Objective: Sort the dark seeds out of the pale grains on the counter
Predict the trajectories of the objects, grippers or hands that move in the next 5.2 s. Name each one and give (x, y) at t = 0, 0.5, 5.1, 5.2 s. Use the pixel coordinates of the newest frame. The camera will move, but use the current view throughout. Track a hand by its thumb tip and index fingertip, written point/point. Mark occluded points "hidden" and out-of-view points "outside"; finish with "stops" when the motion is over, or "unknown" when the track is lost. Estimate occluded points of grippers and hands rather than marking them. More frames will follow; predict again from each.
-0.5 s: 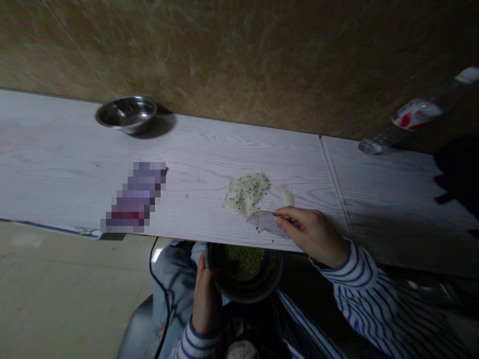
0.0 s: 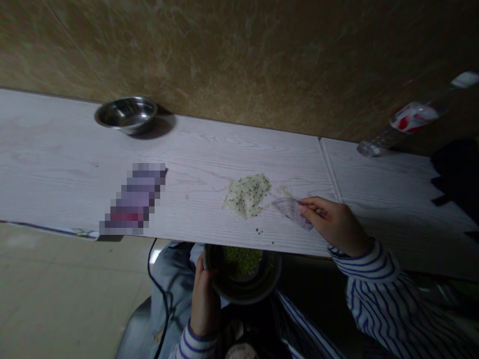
translucent purple plastic protractor: (292, 211) (281, 214) (274, 232) (278, 230)
right hand: (299, 208)/(293, 207) (289, 209)/(281, 209) (281, 225)/(274, 226) (285, 222)/(278, 224)

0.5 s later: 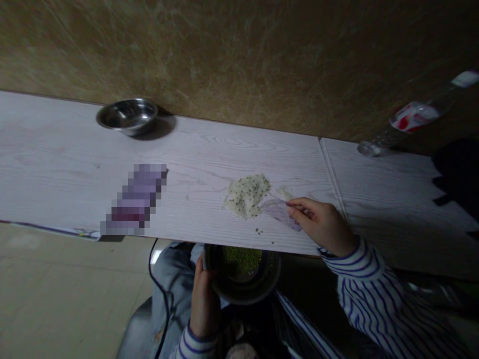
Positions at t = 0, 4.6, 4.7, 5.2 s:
translucent purple plastic protractor: (281, 213) (274, 231) (279, 229) (273, 229)
right hand: (289, 209)/(281, 209) (281, 224)/(274, 226) (285, 222)/(278, 224) (278, 221)/(271, 223)

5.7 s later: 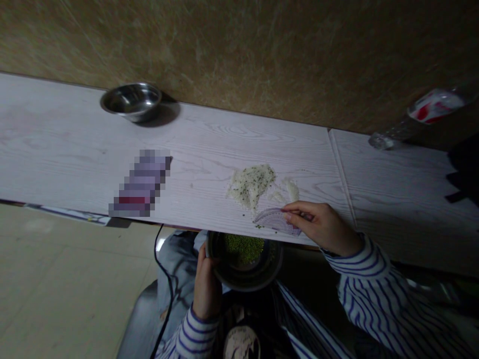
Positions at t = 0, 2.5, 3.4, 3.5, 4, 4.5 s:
translucent purple plastic protractor: (278, 221) (276, 214) (281, 207) (281, 206) (279, 211) (280, 216)
right hand: (284, 215)/(278, 217) (278, 208)/(274, 208) (283, 201)/(281, 202) (282, 201)/(280, 202) (284, 205)/(279, 205) (283, 210)/(278, 211)

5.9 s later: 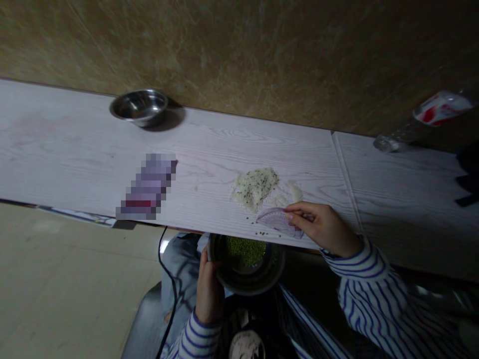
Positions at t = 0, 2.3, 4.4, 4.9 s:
translucent purple plastic protractor: (280, 221) (281, 205) (278, 219) (276, 221)
right hand: (282, 214)/(279, 216) (284, 198)/(279, 198) (280, 212)/(276, 212) (277, 213)/(275, 215)

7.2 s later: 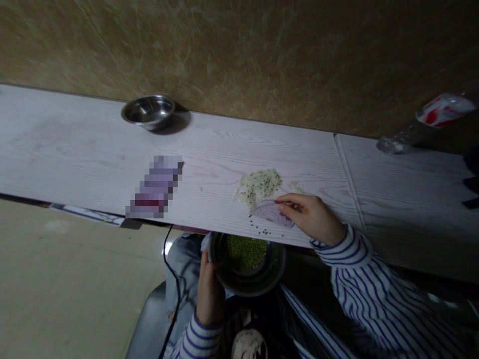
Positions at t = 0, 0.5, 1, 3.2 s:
translucent purple plastic protractor: (272, 213) (269, 218) (275, 225) (313, 198)
right hand: (276, 205)/(269, 205) (275, 211)/(268, 212) (281, 223)/(280, 223) (319, 196)/(323, 190)

